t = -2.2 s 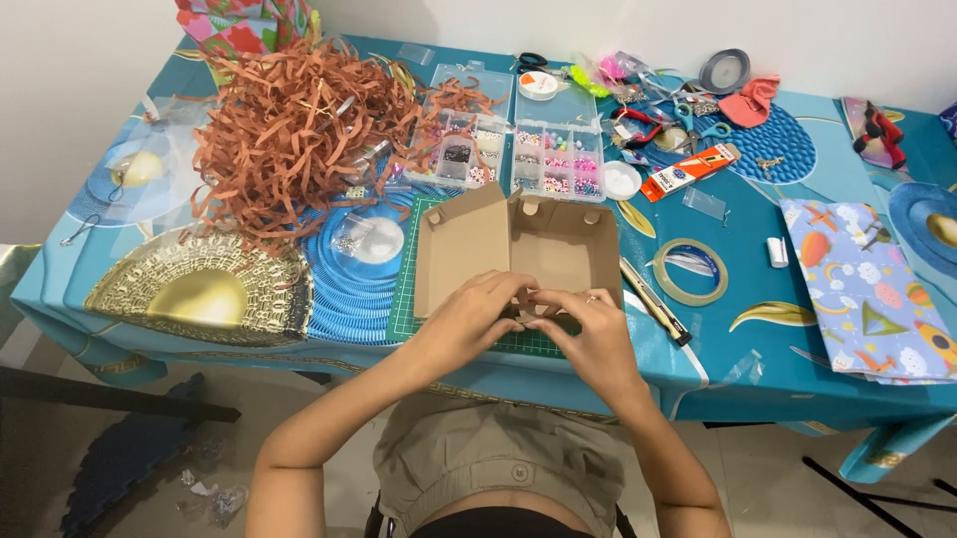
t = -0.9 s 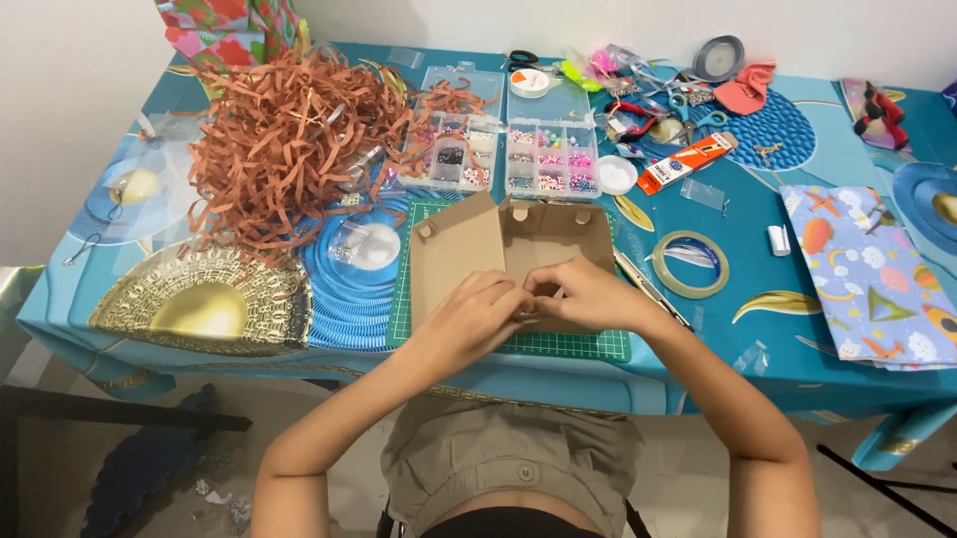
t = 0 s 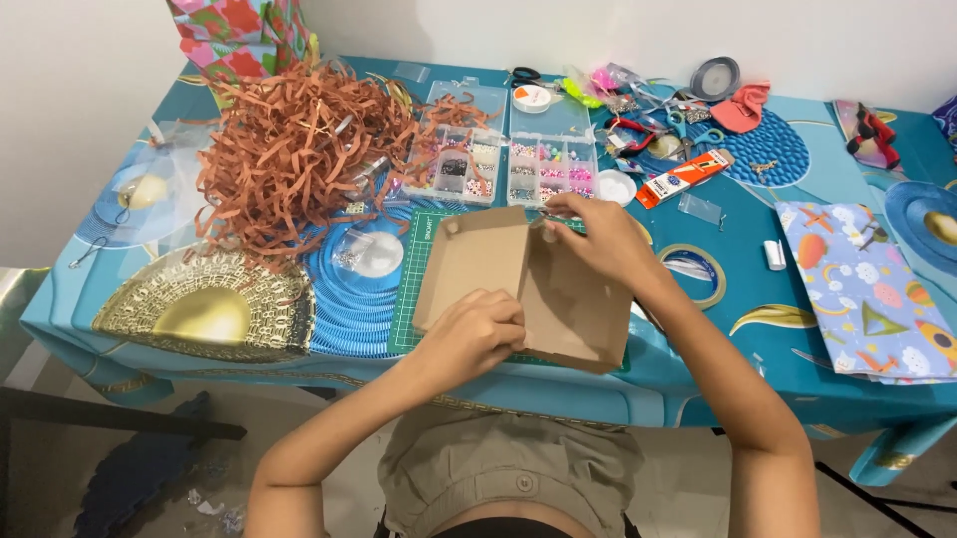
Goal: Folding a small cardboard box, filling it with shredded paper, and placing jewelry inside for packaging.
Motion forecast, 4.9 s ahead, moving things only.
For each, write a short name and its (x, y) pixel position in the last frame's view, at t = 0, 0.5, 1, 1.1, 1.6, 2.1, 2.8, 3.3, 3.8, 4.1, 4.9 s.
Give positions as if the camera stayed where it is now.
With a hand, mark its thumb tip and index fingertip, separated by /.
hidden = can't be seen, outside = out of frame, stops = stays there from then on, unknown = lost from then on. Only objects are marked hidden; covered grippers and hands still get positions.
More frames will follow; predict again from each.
small brown cardboard box: (526, 287) (532, 300) (538, 300) (539, 301) (537, 302) (536, 305) (533, 303) (503, 279) (475, 306) stops
left hand: (517, 343)/(516, 344) (540, 235)/(544, 223) (531, 233)/(534, 233) (532, 232)/(534, 234) (540, 236)/(542, 239) (548, 242)/(552, 227) (449, 292)/(449, 341) (430, 232)/(422, 206) (359, 204)/(336, 186) (279, 200)/(259, 177) (263, 140)/(285, 128)
right hand: (552, 228)/(546, 204) (570, 239)/(559, 202) (580, 239)/(570, 213) (580, 238)/(569, 214) (571, 242)/(564, 221) (566, 239)/(561, 213) (579, 258)/(572, 250) (564, 271)/(567, 288) (551, 194)/(546, 229) (511, 255)/(530, 276) (261, 148)/(257, 145)

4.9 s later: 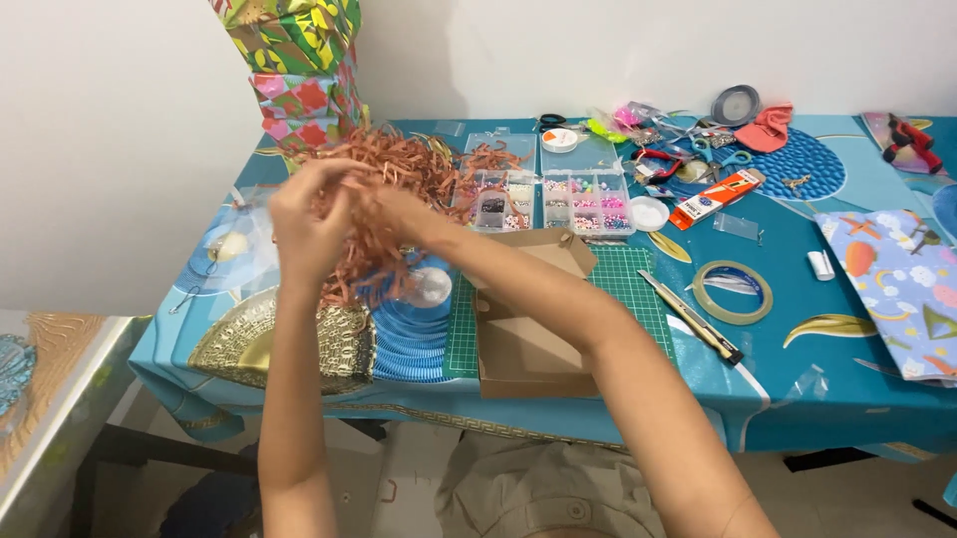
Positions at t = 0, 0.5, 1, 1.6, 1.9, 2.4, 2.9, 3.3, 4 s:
small brown cardboard box: (531, 321) (531, 321) (531, 321) (531, 321) (531, 321) (531, 321) (531, 321) (531, 321) (535, 291)
bunch of orange shredded paper: (366, 224) (342, 95) (730, 131) (541, 331) (541, 331) (541, 331) (541, 331) (541, 333) (552, 325)
bunch of orange shredded paper: hidden hidden hidden hidden (374, 214) (395, 185) (501, 302) hidden hidden
left hand: (342, 179)/(360, 167) (382, 199)/(361, 174) (344, 196)/(336, 172) (351, 196)/(327, 176) (377, 219)/(355, 174) (362, 187)/(363, 186) (368, 203)/(363, 181) (357, 273)/(338, 217) (538, 353)/(543, 330)
right hand: (336, 189)/(329, 189) (361, 78)/(342, 48) (680, 163)/(643, 179) (479, 236)/(459, 211) (391, 234)/(352, 176) (419, 174)/(405, 186) (530, 257)/(495, 245) (586, 336)/(555, 317) (604, 373)/(566, 386)

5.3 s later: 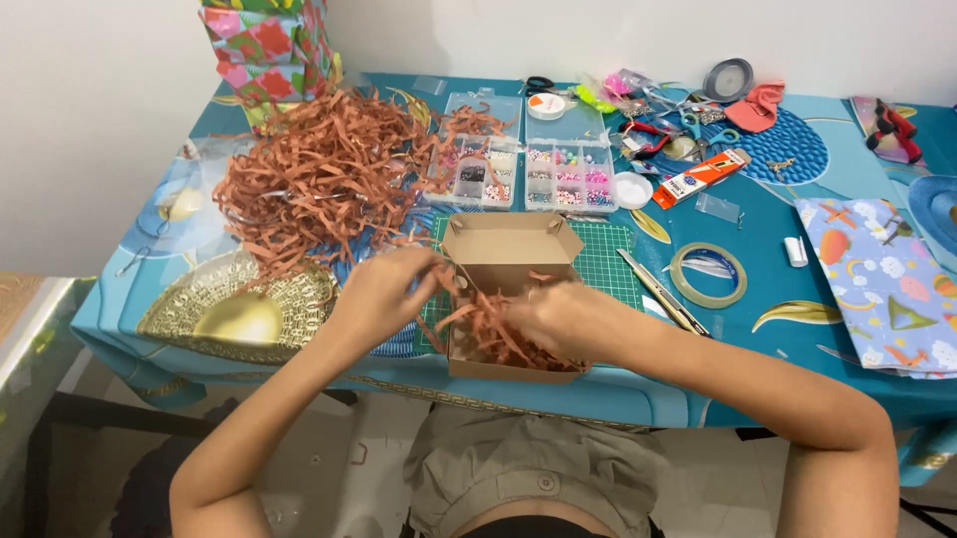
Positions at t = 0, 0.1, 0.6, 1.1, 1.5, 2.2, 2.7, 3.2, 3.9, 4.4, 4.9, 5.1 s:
small brown cardboard box: (513, 291) (513, 291) (513, 291) (517, 288) (519, 283) (555, 315) (555, 317) (551, 324) (543, 312) stops
bunch of orange shredded paper: (501, 329) (497, 326) (526, 325) (527, 314) (528, 319) (553, 342) stops
left hand: (436, 278)/(441, 276) (460, 288)/(471, 285) (502, 337)/(503, 325) (502, 332)/(491, 323) (531, 374)/(516, 362) (457, 356)/(456, 331) (407, 257)/(416, 252) (423, 266)/(428, 250) (428, 271)/(431, 270) (422, 263)/(415, 260) (462, 372)/(461, 348) (447, 343)/(460, 334)
right hand: (516, 327)/(511, 321) (516, 362)/(520, 357) (570, 342)/(557, 329) (544, 315)/(533, 301) (544, 366)/(518, 350) (499, 283)/(510, 281) (466, 302)/(491, 279) (488, 290)/(498, 273) (544, 287)/(526, 284) (608, 318)/(574, 304) (553, 343)/(549, 346) (567, 345)/(563, 342)

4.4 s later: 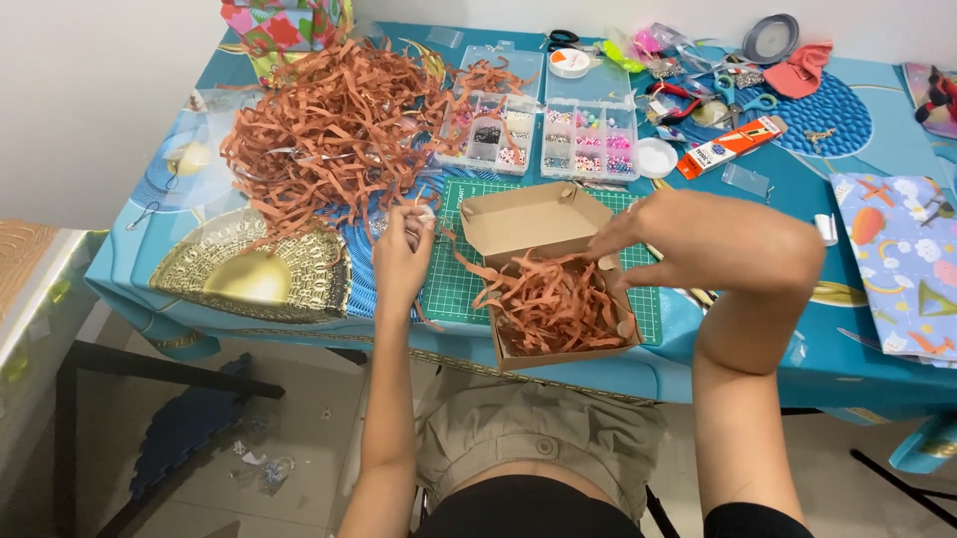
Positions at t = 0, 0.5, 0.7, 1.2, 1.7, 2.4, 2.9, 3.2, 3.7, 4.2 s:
small brown cardboard box: (550, 276) (550, 276) (550, 276) (552, 275) (574, 266) stops
bunch of orange shredded paper: (553, 302) (557, 315) (558, 313) (561, 321) (579, 299) (578, 291) stops
bunch of orange shredded paper: hidden hidden hidden hidden hidden hidden (323, 82) outside (639, 152) (579, 270)
left hand: (430, 220)/(423, 217) (466, 332)/(466, 308) (452, 302)/(466, 293) (525, 316)/(537, 298) (537, 266)/(532, 252) (315, 111)/(330, 104) (402, 159)/(308, 69) (378, 122)/(382, 119) (352, 152)/(346, 125) (500, 244)/(517, 221)
right hand: (620, 282)/(585, 267) (561, 308)/(557, 311) (575, 310)/(571, 307) (577, 317)/(585, 315) (610, 284)/(587, 281) (465, 212)/(436, 152) (307, 53)/(301, 58) outside (598, 199)/(571, 219) (627, 265)/(593, 255)

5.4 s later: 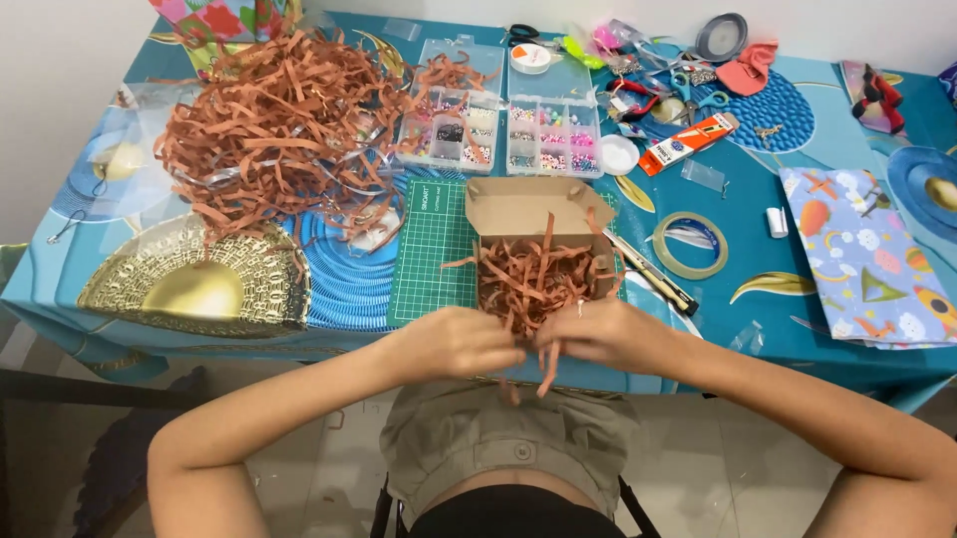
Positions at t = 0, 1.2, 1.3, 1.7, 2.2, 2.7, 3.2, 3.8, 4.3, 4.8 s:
bunch of orange shredded paper: (541, 287) (543, 292) (543, 292) (545, 297) (547, 299) (552, 300) (551, 300) (550, 316) (544, 306) (535, 302)
left hand: (518, 362)/(518, 357) (446, 276)/(450, 211) (461, 280)/(463, 232) (496, 284)/(507, 276) (495, 270)/(499, 264) (481, 277)/(486, 271) (529, 369)/(564, 355) (547, 300)/(538, 276) (514, 310)/(511, 293) (523, 300)/(518, 292)
right hand: (548, 344)/(540, 351) (625, 317)/(623, 255) (624, 308)/(617, 270) (620, 272)/(627, 248) (578, 278)/(581, 271) (634, 310)/(629, 268) (584, 298)/(564, 286) (584, 297)/(565, 278) (578, 331)/(547, 280) (541, 315)/(539, 301)

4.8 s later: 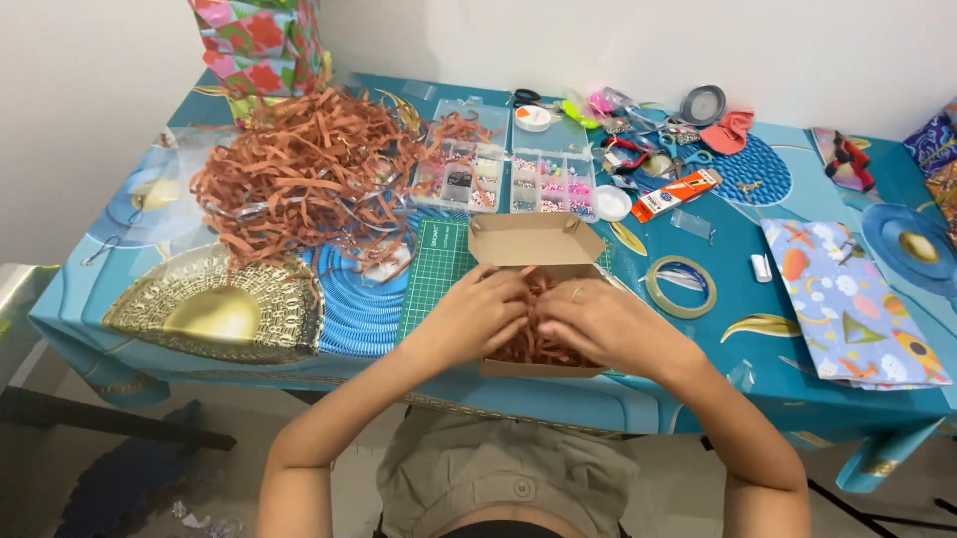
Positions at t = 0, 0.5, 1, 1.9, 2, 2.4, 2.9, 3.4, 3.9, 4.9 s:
small clear plastic jewelry bag: hidden hidden hidden hidden hidden hidden (330, 255) (337, 270) (306, 265) (377, 277)
left hand: (528, 322)/(522, 315) (518, 535)/(510, 516) (512, 469)/(501, 461) (513, 294)/(524, 283) (457, 263)/(460, 251) (345, 255)/(332, 241) (338, 253)/(332, 250) (355, 266)/(333, 262) (290, 244)/(287, 234) (375, 273)/(374, 282)
right hand: (545, 333)/(542, 323) (550, 341)/(534, 326) (547, 310)/(545, 306) (543, 317)/(545, 312) (566, 312)/(556, 308) (642, 299)/(616, 287) (631, 304)/(614, 299) (628, 307)/(610, 303) (629, 306)/(611, 303) (639, 299)/(622, 293)

